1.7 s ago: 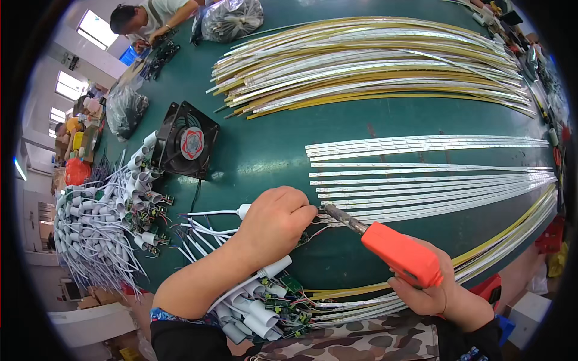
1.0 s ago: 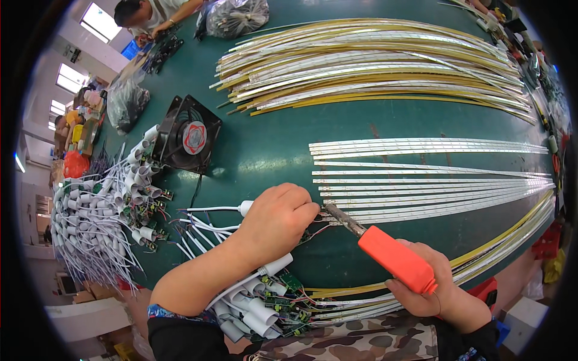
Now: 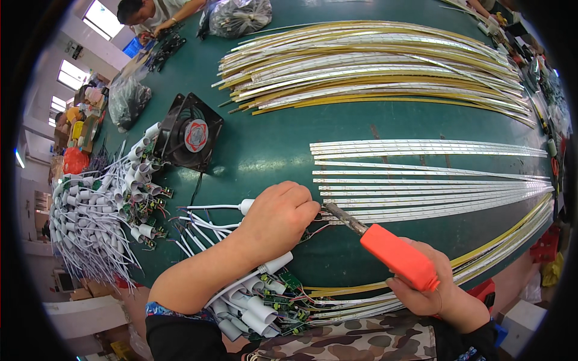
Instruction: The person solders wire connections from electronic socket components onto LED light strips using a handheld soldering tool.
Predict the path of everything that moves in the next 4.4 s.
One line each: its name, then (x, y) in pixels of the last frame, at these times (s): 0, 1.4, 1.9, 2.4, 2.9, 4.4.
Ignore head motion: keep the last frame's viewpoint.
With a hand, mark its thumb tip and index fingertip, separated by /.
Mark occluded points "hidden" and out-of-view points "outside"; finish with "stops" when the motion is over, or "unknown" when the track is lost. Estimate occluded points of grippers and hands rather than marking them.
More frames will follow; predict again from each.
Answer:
orange soldering gun: (396, 254) (409, 250) (410, 249) (402, 249) (398, 250) (396, 251)
right hand: (391, 279)/(395, 242) (398, 285)/(406, 246) (399, 284)/(407, 245) (394, 282)/(400, 242) stops

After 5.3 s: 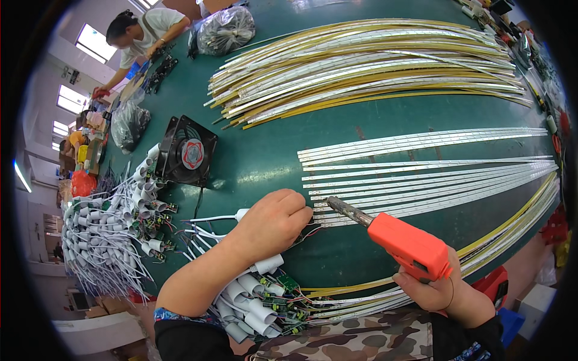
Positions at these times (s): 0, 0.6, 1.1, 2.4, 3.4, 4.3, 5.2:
orange soldering gun: (405, 244) (407, 244) (403, 243) (390, 248) (429, 226) (439, 211) (401, 199)
white socket with cable and circuit board: (243, 215) (242, 214) (243, 214) (244, 215) (255, 215) (249, 216) (249, 216)
white socket with cable and circuit board: (147, 248) (147, 248) (147, 248) (147, 248) (147, 248) (152, 248) (266, 282)
left hand: (299, 223)/(309, 215) (298, 222)/(306, 216) (302, 219)/(309, 213) (304, 220)/(310, 214) (315, 218)/(311, 216) (172, 255)/(166, 264) (282, 276)/(288, 263)
right hand: (397, 282)/(401, 239) (397, 282)/(403, 240) (395, 282)/(398, 238) (387, 278)/(390, 237) (421, 264)/(420, 228) (424, 254)/(430, 207) (383, 256)/(377, 224)

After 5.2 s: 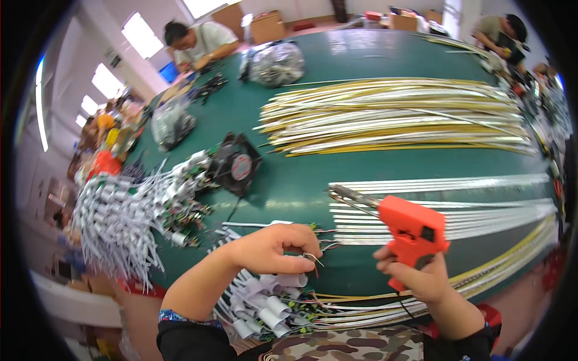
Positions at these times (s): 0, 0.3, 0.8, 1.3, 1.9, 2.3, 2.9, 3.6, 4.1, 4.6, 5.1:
orange soldering gun: (409, 224) (399, 230) (375, 252) (403, 225) (379, 244) (395, 226) (400, 245) (395, 233) (426, 204) (412, 207) (455, 208)
white socket with cable and circuit board: (292, 279) (310, 276) (342, 283) (333, 286) (339, 286) (332, 286) (338, 275) (348, 282) (331, 270) hidden hidden
left hand: (307, 274)/(314, 265) (339, 236)/(352, 231) (376, 229)/(377, 225) (362, 253)/(375, 241) (373, 245)/(382, 237) (356, 260)/(372, 251) (360, 238)/(364, 234) (376, 245)/(374, 241) (355, 241)/(352, 230) (366, 256)/(364, 245) (307, 218)/(305, 212)
right hand: (391, 267)/(389, 242) (377, 266)/(398, 218) (363, 272)/(399, 219) (373, 257)/(396, 211) (362, 268)/(382, 220) (371, 255)/(378, 229) (377, 259)/(396, 223) (379, 249)/(401, 218) (395, 231)/(398, 224) (383, 240)/(385, 232) (417, 243)/(421, 236)

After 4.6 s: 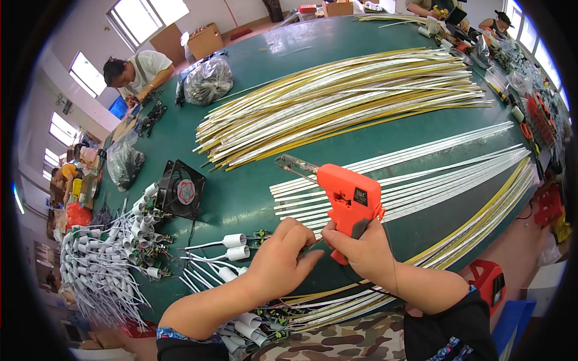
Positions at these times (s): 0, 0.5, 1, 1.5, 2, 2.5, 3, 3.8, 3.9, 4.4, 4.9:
orange soldering gun: (349, 192) (393, 183) (393, 203) (388, 213) (370, 241) (355, 251) (354, 253) (361, 248) (361, 247) (362, 242) (357, 245)
left hand: (315, 252)/(309, 242) (248, 229)/(243, 224) (269, 231)/(267, 227) (271, 236)/(275, 232) stops
right hand: (326, 233)/(328, 224) (361, 228)/(363, 220) (366, 248)/(364, 231) (368, 255)/(362, 234) (366, 274)/(354, 245) (354, 281)/(348, 245) (353, 282)/(347, 249) (359, 279)/(354, 243) (359, 279)/(355, 241) (361, 276)/(356, 238) (356, 277)/(351, 239)

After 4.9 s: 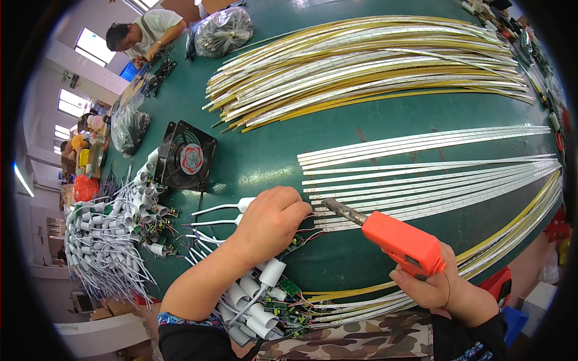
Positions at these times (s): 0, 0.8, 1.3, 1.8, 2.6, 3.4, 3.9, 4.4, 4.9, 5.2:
orange soldering gun: (400, 241) (393, 245) (392, 246) (410, 245) (409, 240) (410, 239) (412, 238) (402, 240) (395, 240) (393, 241)

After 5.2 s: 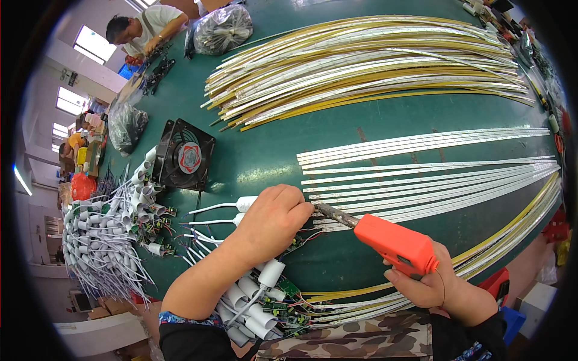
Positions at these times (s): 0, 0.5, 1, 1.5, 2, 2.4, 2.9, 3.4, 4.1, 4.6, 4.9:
orange soldering gun: (393, 242) (405, 238) (408, 237) (407, 238) (398, 243) (394, 245) (407, 240) (410, 240) (418, 235) (453, 210) (447, 206)
white socket with cable and circuit board: (246, 204) (246, 204) (246, 204) (246, 203) (246, 203) (247, 203) (247, 203) (247, 203) (258, 205) (267, 207) (267, 207)
right hand: (387, 277)/(389, 236) (394, 277)/(396, 236) (396, 277)/(399, 234) (397, 276)/(400, 234) (390, 277)/(394, 234) (389, 280)/(392, 238) (398, 277)/(402, 233) (398, 277)/(402, 234) (404, 276)/(409, 240) (440, 249)/(445, 210) (435, 245)/(443, 203)

